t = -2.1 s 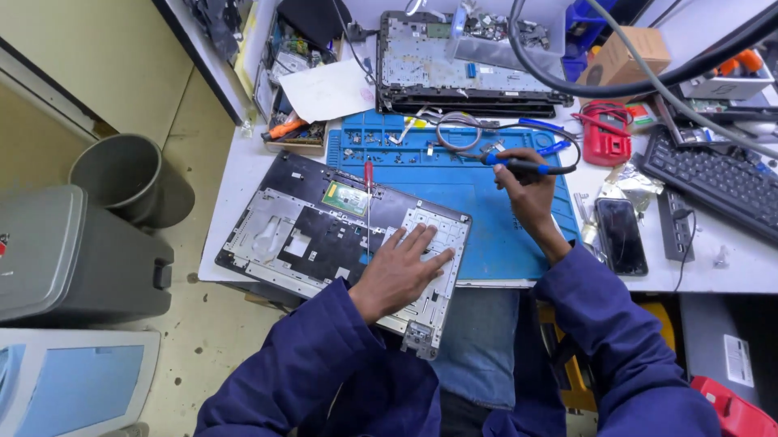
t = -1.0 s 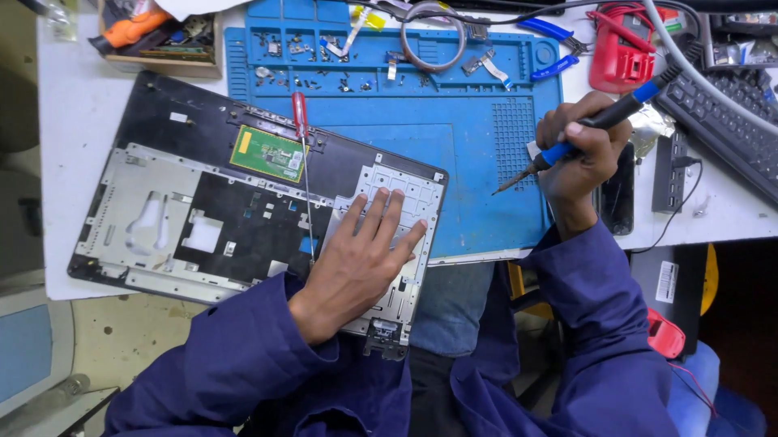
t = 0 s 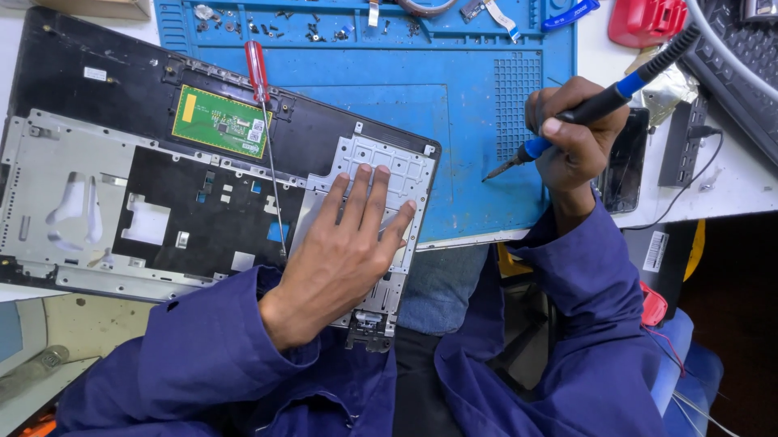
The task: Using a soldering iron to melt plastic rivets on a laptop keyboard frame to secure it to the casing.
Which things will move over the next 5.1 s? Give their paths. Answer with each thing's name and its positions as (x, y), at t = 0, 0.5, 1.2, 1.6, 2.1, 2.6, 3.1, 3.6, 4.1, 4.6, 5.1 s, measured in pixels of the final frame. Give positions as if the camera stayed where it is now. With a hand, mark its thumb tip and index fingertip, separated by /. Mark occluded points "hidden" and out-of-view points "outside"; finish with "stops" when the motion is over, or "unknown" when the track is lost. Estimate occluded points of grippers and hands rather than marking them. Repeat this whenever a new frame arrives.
blue and black soldering iron: (564, 124) (574, 98) (564, 101) (563, 102) (566, 93) (533, 73) (496, 63) (483, 67) (473, 68) (466, 79) (464, 73)
right hand: (548, 121)/(549, 128) (571, 82)/(567, 87) (557, 91)/(557, 91) (555, 92)/(558, 94) (563, 83)/(564, 81) (517, 67)/(525, 59) (484, 67)/(489, 45) (475, 78)/(470, 52) (463, 83)/(461, 55) (466, 94)/(463, 64) (456, 91)/(456, 61)

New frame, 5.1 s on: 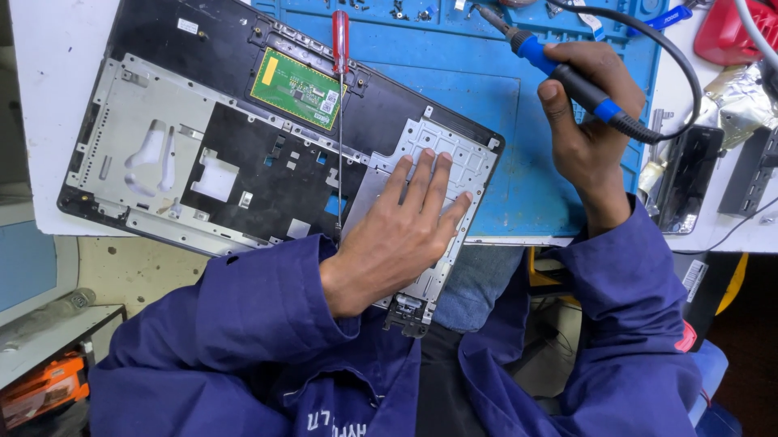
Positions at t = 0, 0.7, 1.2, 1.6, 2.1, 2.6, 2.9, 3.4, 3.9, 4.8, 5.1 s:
blue and black soldering iron: (557, 68) (593, 74) (580, 79) (572, 81) (570, 82) (672, 81) (668, 171) (605, 163) (610, 159) (595, 189) (605, 188)
left hand: (445, 224)/(467, 192) (441, 222)/(468, 192) (442, 222)/(469, 191) (444, 221)/(467, 192) (445, 222)/(467, 192) (438, 223)/(468, 191) (447, 226)/(460, 184) (446, 208)/(450, 173) (448, 210)/(463, 170) (460, 253)/(461, 180) (433, 295)/(454, 268)
right hand: (547, 85)/(549, 54) (593, 81)/(588, 61) (572, 91)/(569, 67) (565, 97)/(562, 75) (562, 98)/(561, 73) (669, 77)/(657, 62) (700, 161)/(646, 166) (585, 165)/(581, 161) (584, 156)/(584, 155) (569, 197)/(568, 195) (580, 199)/(576, 195)

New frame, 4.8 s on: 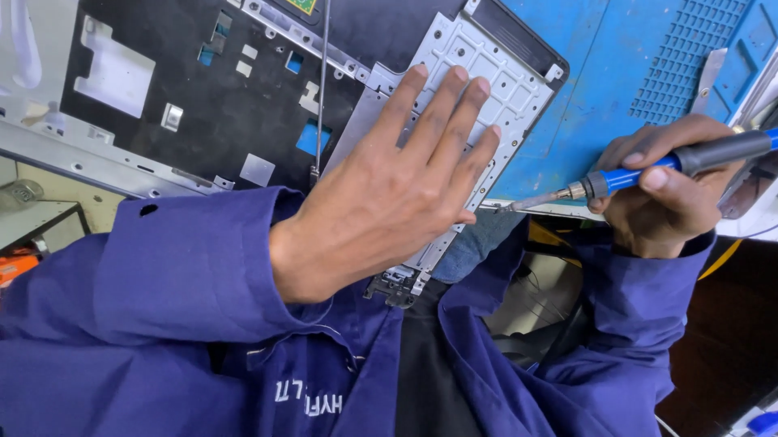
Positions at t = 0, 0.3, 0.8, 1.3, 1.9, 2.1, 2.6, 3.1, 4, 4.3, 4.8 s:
blue and black soldering iron: (675, 163) (689, 163) (704, 162) (699, 156) (688, 153) (678, 155) (666, 154) (666, 165) (666, 148) (663, 145) (683, 159)
black laptop casing with metal keyboard frame: (233, 46) (236, 45) outside (238, 5) (229, 99) stops
left hand: (471, 221)/(495, 123) (431, 277)/(463, 245) (457, 233)/(489, 191) (494, 166)/(538, 94) (479, 176)/(527, 98) (472, 174)/(524, 96) (467, 174)/(516, 100) (467, 169)/(518, 99) (463, 180)/(503, 104) (463, 181)/(506, 102) (465, 179)/(500, 108)
right hand: (635, 167)/(631, 163) (647, 172)/(642, 165) (667, 161)/(666, 161) (663, 158)/(660, 153) (653, 151)/(648, 146) (637, 157)/(628, 146) (626, 157)/(619, 145) (628, 167)/(620, 154) (626, 146)/(620, 147) (623, 143)/(617, 146) (642, 156)/(642, 150)

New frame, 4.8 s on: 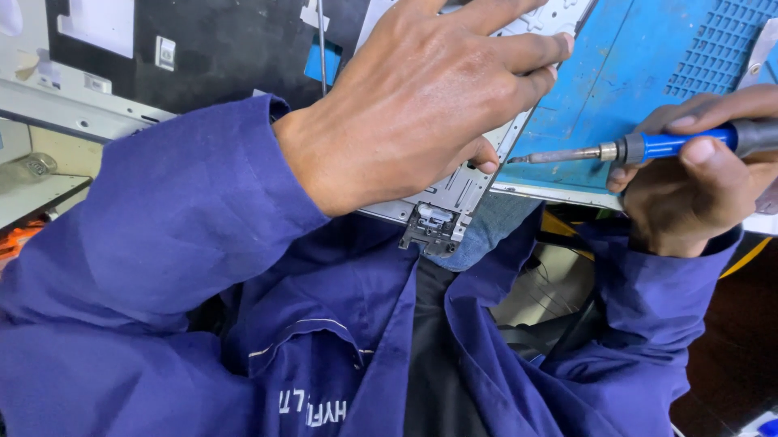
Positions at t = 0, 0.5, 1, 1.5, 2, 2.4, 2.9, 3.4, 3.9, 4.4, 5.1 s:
blue and black soldering iron: (732, 138) (759, 128) (723, 144) (715, 149) (709, 151) (719, 143) (724, 134) (712, 124) (731, 126) (747, 130) (725, 143)
left hand: (484, 156)/(529, 76) (483, 167)/(470, 103) (488, 164)/(498, 94) (495, 165)/(486, 107) (494, 154)/(463, 125) (496, 152)/(463, 123) (497, 151)/(464, 121) (497, 152)/(465, 121) (496, 145)/(462, 123) (498, 153)/(466, 122) (496, 141)/(459, 124)
right hand: (684, 135)/(684, 129) (722, 127)/(714, 123) (673, 146)/(680, 134) (663, 159)/(666, 144) (657, 156)/(659, 143) (668, 142)/(670, 138) (680, 126)/(685, 123) (671, 107)/(664, 117) (696, 111)/(688, 121) (736, 156)/(702, 131) (681, 145)/(681, 137)

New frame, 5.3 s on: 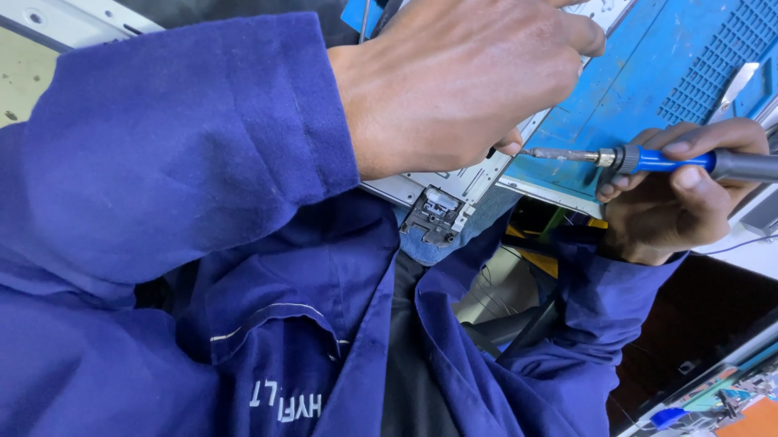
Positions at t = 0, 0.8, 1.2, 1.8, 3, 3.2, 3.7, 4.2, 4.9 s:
blue and black soldering iron: (711, 164) (720, 163) (738, 182) (715, 133) (704, 108) (704, 108) (716, 123) (724, 164) (712, 167)
left hand: (519, 120)/(483, 112) (516, 121)/(488, 111) (518, 128)/(494, 110) (510, 141)/(495, 113) (508, 108)/(513, 93) (505, 104)/(512, 98) (487, 95)/(503, 97) (511, 139)/(500, 107) (514, 140)/(493, 108)
right hand: (674, 160)/(676, 153) (692, 150)/(684, 148) (713, 175)/(702, 167) (694, 107)/(676, 132) (697, 79)/(668, 107) (698, 75)/(672, 107) (699, 92)/(685, 122) (690, 149)/(681, 150) (677, 153)/(675, 150)

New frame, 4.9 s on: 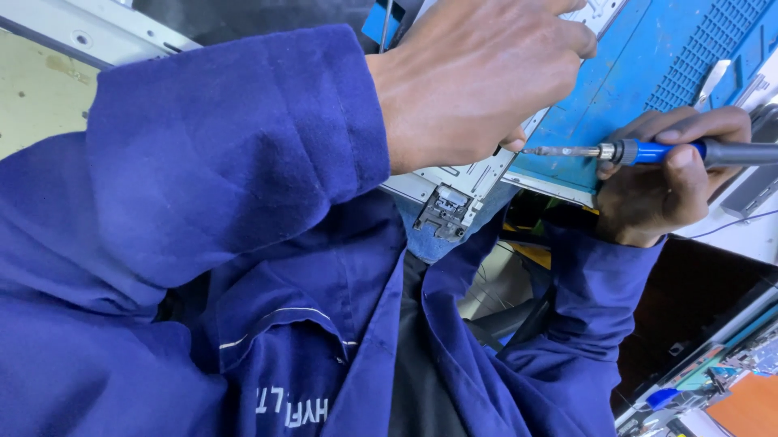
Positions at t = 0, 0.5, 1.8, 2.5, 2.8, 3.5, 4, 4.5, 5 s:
blue and black soldering iron: (703, 153) (705, 200) (675, 243) (709, 234) (712, 161) (719, 152) (715, 153) (716, 154) (689, 233)
left hand: (519, 136)/(501, 107) (521, 128)/(506, 105) (519, 123)/(520, 97) (514, 109)/(529, 81) (515, 127)/(522, 85) (517, 145)/(533, 90) (517, 141)/(544, 84) (522, 143)/(543, 84) (526, 133)/(549, 73)
right hand: (671, 142)/(668, 140) (668, 179)/(682, 173) (633, 231)/(646, 221) (671, 211)/(675, 210) (698, 142)/(677, 148) (674, 148)/(672, 138) (674, 145)/(676, 136) (672, 143)/(674, 137) (643, 205)/(649, 200)

